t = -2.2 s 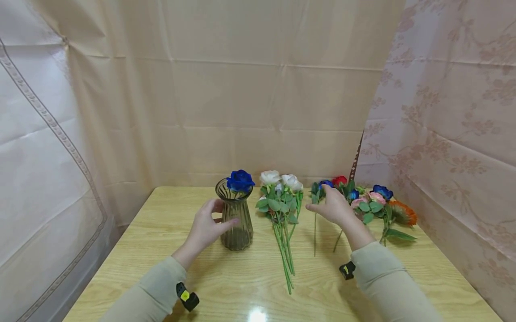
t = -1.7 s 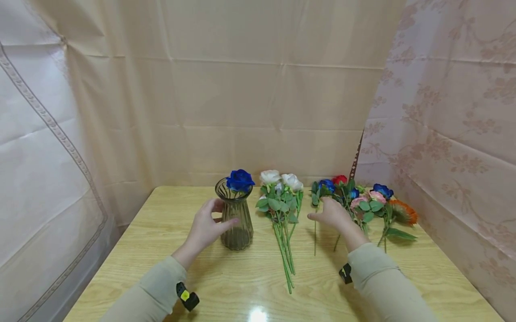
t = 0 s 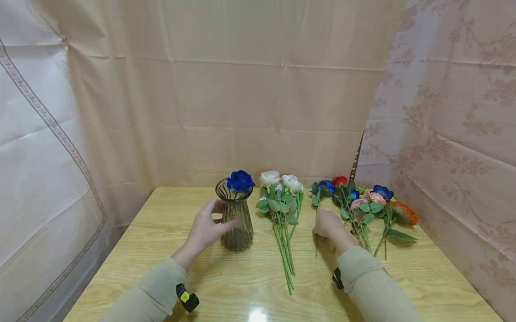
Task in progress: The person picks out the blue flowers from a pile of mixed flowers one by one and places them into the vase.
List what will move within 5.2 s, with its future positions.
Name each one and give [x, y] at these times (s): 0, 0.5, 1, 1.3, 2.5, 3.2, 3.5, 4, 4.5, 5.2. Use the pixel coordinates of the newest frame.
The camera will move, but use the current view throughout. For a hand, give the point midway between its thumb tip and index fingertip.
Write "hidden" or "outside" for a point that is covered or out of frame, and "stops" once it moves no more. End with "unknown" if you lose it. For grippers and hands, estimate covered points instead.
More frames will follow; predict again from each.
blue rose with leafy stem: [318, 198] [317, 198] [316, 197] [316, 198] [319, 197] [323, 193] [322, 191] [319, 183] [318, 177] [318, 168]
right hand: [318, 231] [319, 230] [318, 233] [318, 233] [319, 232] [322, 226] [322, 224] [320, 218] [318, 213] [319, 205]

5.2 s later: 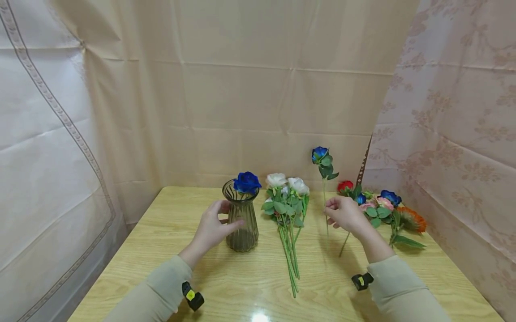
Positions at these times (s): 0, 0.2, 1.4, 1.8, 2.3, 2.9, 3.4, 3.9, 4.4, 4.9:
blue rose with leafy stem: [324, 171] [326, 166] [326, 156] [319, 163] [313, 169] [313, 169] [312, 169] stops
left hand: [240, 213] [240, 213] [240, 213] [240, 213] [240, 213] [240, 213] [235, 219] [251, 227] [270, 224] [283, 210]
right hand: [325, 209] [325, 205] [318, 202] [313, 209] [308, 216] [308, 216] [307, 217] stops

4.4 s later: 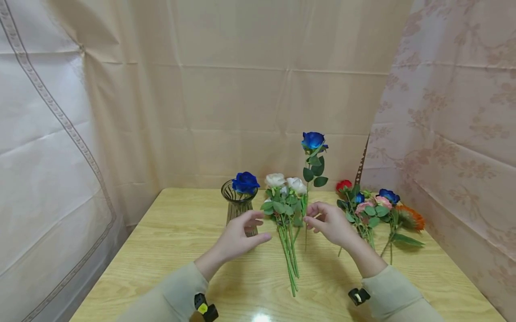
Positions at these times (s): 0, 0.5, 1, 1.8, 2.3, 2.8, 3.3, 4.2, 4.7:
blue rose with leafy stem: [310, 170] [307, 171] [304, 172] [299, 173] [299, 175] [294, 173] [290, 167] [267, 148] [244, 141]
left hand: [269, 223] [281, 210] [292, 201] [300, 202] [299, 203] [297, 203] [293, 200] [272, 180] [252, 170]
right hand: [306, 218] [304, 219] [302, 220] [298, 222] [297, 224] [299, 220] [302, 214] [297, 200] [291, 198]

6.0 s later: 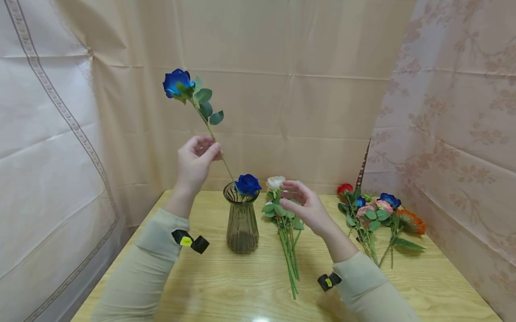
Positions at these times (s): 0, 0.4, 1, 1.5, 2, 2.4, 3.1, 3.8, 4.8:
blue rose with leafy stem: [205, 121] [203, 114] [212, 124] [221, 141] [225, 155] [229, 163] [226, 174] [227, 180] [228, 180]
left hand: [219, 144] [217, 138] [222, 149] [226, 164] [230, 174] [232, 182] [231, 190] [224, 181] [226, 193]
right hand: [282, 192] [279, 188] [275, 189] [271, 192] [268, 202] [267, 206] [269, 208] [276, 196] [289, 201]

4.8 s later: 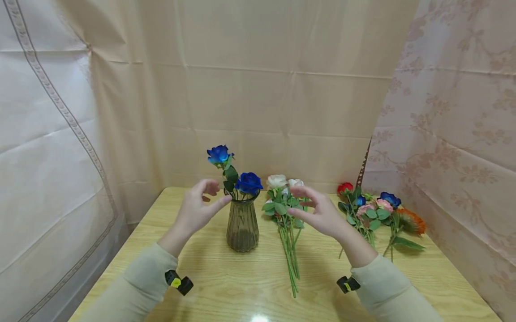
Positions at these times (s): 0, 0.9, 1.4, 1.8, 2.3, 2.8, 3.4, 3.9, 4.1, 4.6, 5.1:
left hand: [227, 191] [232, 204] [237, 210] [241, 213] stops
right hand: [290, 200] [295, 209] [299, 210] [303, 211] [311, 208] [321, 202] [333, 197] [347, 192] [352, 192] [358, 198] [355, 213]

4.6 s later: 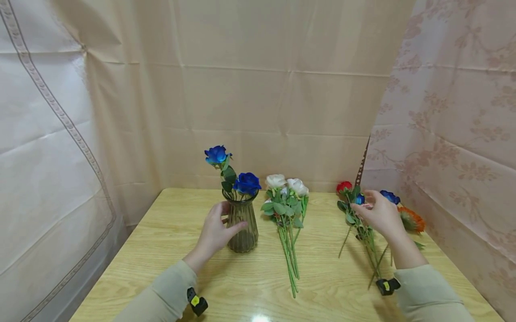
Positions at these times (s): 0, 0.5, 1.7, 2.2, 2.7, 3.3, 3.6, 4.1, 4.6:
red flower with leafy stem: [348, 197] [348, 197] [348, 197] [347, 197] [347, 197] [352, 192] [353, 188] [341, 188] [328, 191]
right hand: [357, 197] [354, 212] [361, 239] [360, 243] [360, 242] [358, 236] [357, 233] [346, 230] [333, 232]

